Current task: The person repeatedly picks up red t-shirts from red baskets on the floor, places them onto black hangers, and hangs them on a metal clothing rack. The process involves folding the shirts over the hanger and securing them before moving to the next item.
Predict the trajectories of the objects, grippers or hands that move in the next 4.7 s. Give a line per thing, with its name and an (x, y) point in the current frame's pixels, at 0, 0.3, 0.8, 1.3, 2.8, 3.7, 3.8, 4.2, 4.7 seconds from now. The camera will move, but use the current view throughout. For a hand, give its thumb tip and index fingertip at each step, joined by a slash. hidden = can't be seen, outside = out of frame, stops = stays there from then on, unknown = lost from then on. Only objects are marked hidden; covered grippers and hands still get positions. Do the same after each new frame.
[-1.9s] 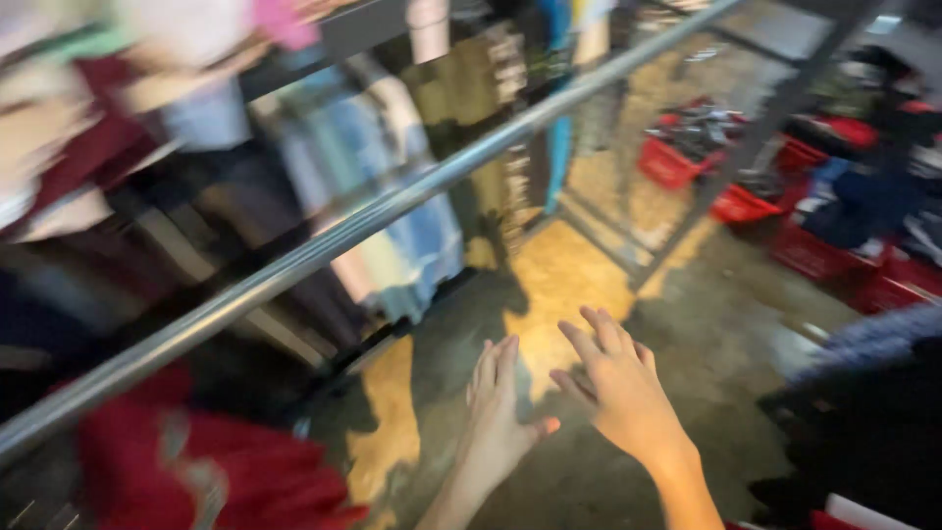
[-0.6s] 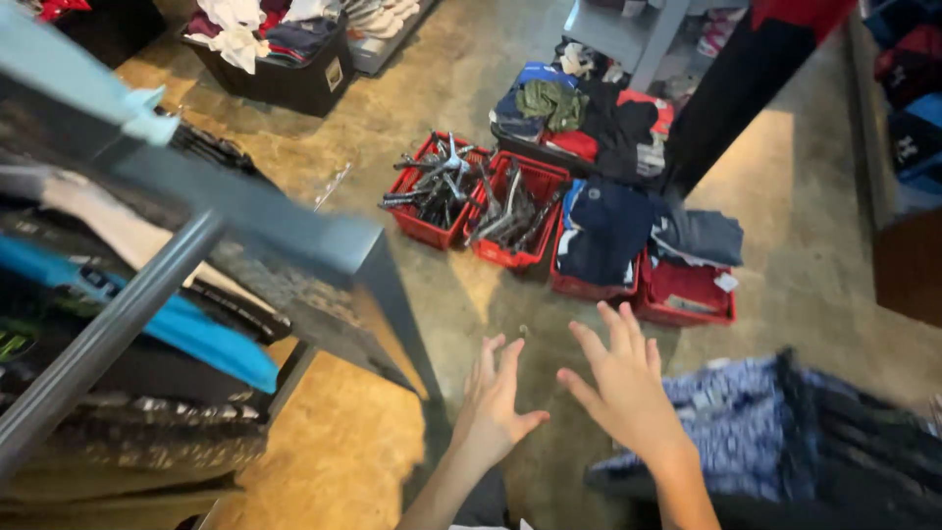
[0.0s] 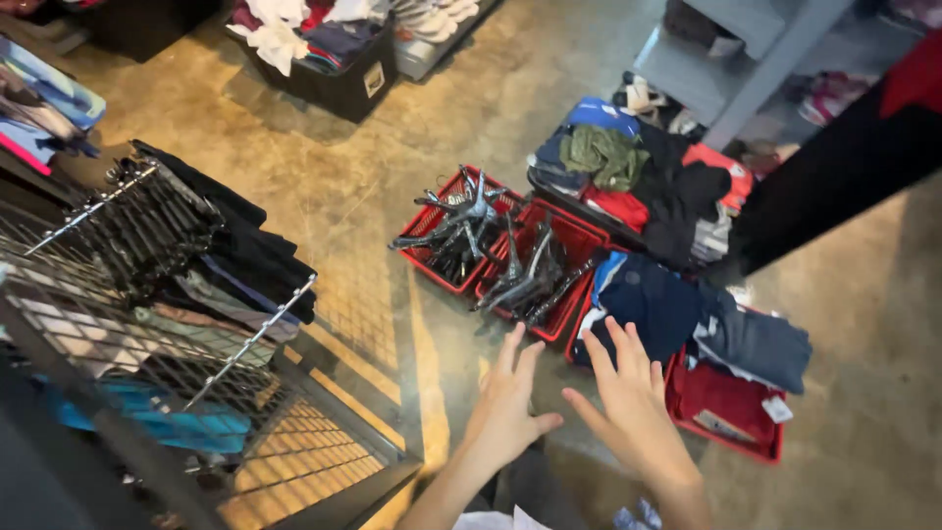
black plastic-wrapped hanger: (530, 283) (530, 283) (530, 283) (530, 283) (559, 285) (554, 286) (559, 287) (587, 291) (624, 284)
left hand: (559, 420)/(540, 344) (559, 355)/(538, 287) (525, 275)/(510, 213) (541, 220)/(536, 168) (545, 240)/(557, 214) (569, 190)/(576, 179) (577, 188)/(584, 180) (617, 169)/(623, 171) (699, 183)/(717, 149)
right hand: (566, 395)/(588, 331) (579, 322)/(595, 265) (557, 233)/(580, 190) (561, 200)/(581, 171) (578, 234)/(584, 239) (559, 205)/(572, 189) (570, 191)/(578, 174) (621, 182)/(642, 141) (685, 217)/(725, 184)

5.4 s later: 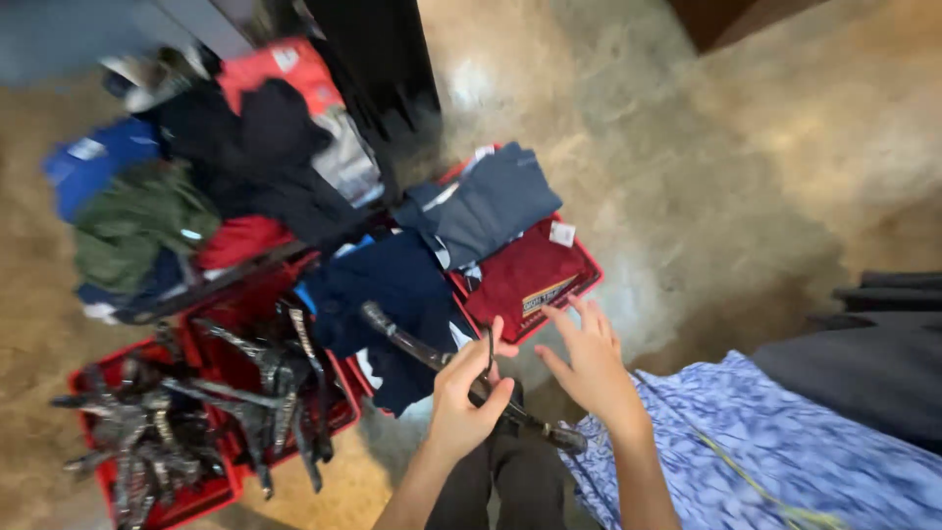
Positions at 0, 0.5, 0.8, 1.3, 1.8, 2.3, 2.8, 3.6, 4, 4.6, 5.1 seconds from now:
red t-shirt with printed stripe: (527, 275) (527, 275) (517, 212) (510, 243) (608, 345) hidden hidden hidden hidden hidden hidden
black plastic-wrapped hanger: (474, 383) (471, 299) (463, 296) (469, 310) (475, 399) outside outside hidden hidden hidden outside
left hand: (505, 385)/(504, 321) (514, 295)/(499, 250) (508, 290)/(499, 250) (509, 294)/(505, 263) (588, 413)/(558, 322) outside outside unknown
right hand: (541, 352)/(545, 306) (517, 261)/(525, 232) (514, 247)/(519, 238) (539, 257)/(533, 263) (606, 381)/(588, 366) outside outside unknown

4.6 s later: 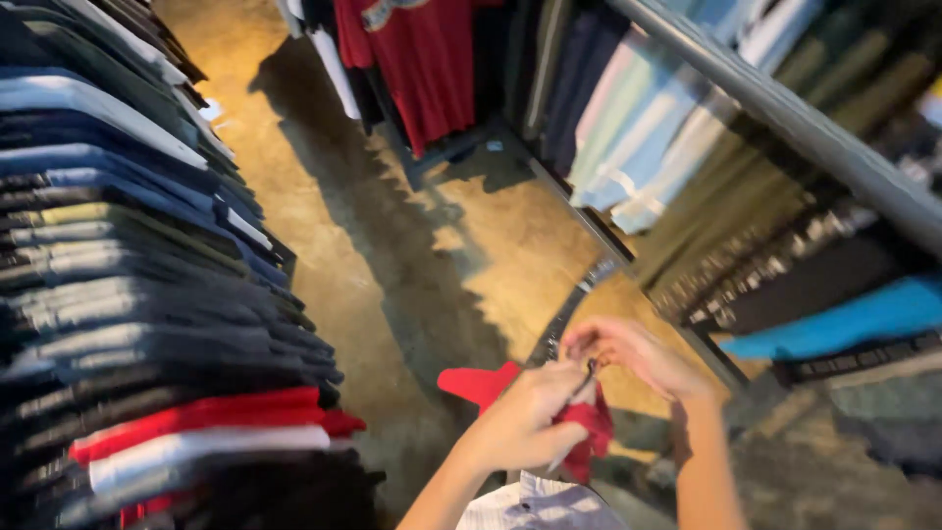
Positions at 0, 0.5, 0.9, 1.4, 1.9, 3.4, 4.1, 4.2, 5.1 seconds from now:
red t-shirt with printed stripe: (545, 409) (495, 253) (418, 130) (366, 77) (363, 11) outside outside outside outside
black plastic-wrapped hanger: (542, 361) (486, 214) (443, 116) (442, 58) outside (418, 8) outside outside outside
left hand: (577, 425)/(570, 414) (489, 261)/(496, 237) (408, 132)/(404, 116) (406, 81)/(400, 52) (361, 8)/(369, 14) outside outside outside outside
right hand: (601, 339)/(566, 350) (491, 186)/(494, 185) (468, 78)/(487, 71) (469, 17)/(488, 9) outside (410, 15)/outside outside outside outside

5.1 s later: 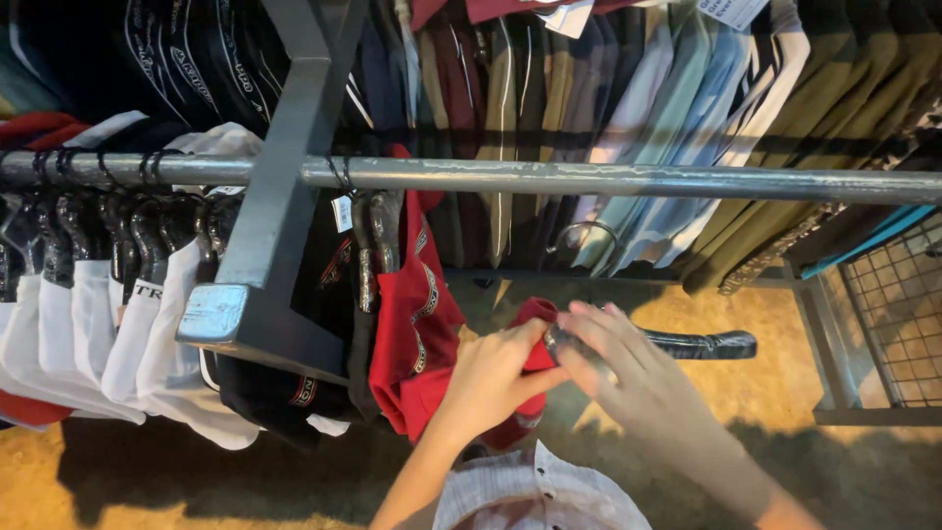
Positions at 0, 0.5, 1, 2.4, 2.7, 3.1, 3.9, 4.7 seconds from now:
red t-shirt with printed stripe: (518, 375) (521, 371) (595, 375) (546, 383) (525, 389) (525, 403) (546, 364) (507, 398)
black plastic-wrapped hanger: (589, 339) (575, 334) (548, 326) (517, 343) (484, 348) (480, 363) (492, 367) (456, 375)
left hand: (569, 377)/(539, 339) (540, 378)/(517, 333) (510, 352)/(506, 331) (527, 358)/(520, 316) (486, 374)/(484, 325) (481, 391)/(486, 352) (490, 386)/(480, 353) (515, 384)/(506, 335)
right hand: (579, 385)/(572, 359) (546, 409)/(534, 379) (576, 376)/(580, 344) (635, 336)/(651, 328) (624, 374)/(639, 355) (596, 398)/(592, 391) (604, 302)/(592, 315) (594, 312)/(583, 309)

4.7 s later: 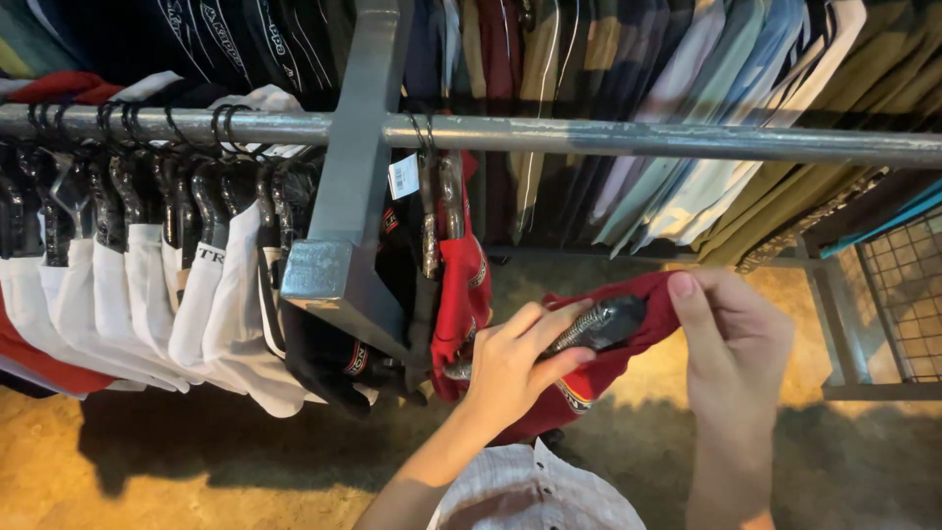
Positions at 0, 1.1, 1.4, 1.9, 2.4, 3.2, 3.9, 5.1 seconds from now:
red t-shirt with printed stripe: (586, 371) (611, 364) (641, 357) (691, 346) (629, 347) (615, 366) (560, 372) (609, 461)
black plastic-wrapped hanger: (530, 347) (555, 347) (586, 355) (603, 357) (600, 346) (597, 319) (588, 338) (600, 371)
left hand: (592, 357)/(583, 309) (606, 378)/(569, 328) (617, 372)/(602, 346) (617, 366)/(604, 349) (607, 372)/(604, 338) (612, 379)/(556, 349) (570, 383)/(541, 375) (640, 441)/(595, 340)
right hand: (684, 286)/(668, 283) (681, 351)/(662, 315) (652, 338)/(647, 321) (620, 316)/(613, 309) (636, 369)/(636, 337) (651, 326)/(634, 296) (626, 289)/(645, 289) (614, 317)/(639, 354)

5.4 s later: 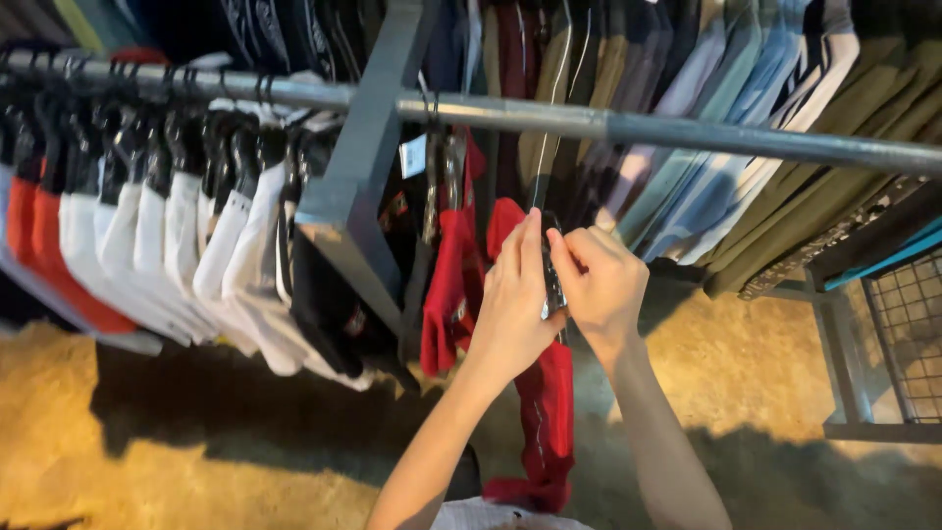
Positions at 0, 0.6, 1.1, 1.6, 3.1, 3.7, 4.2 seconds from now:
red t-shirt with printed stripe: (542, 361) (446, 253) (435, 261) (483, 224) hidden hidden hidden
black plastic-wrapped hanger: (551, 280) (461, 169) (455, 169) (473, 141) hidden hidden hidden
left hand: (560, 316)/(536, 212) (461, 183)/(438, 82) (459, 185)/(439, 90) (647, 341)/(682, 260) outside outside outside
right hand: (554, 228)/(570, 262) (446, 80)/(463, 110) (454, 114)/(480, 125) (664, 309)/(705, 259) outside outside outside

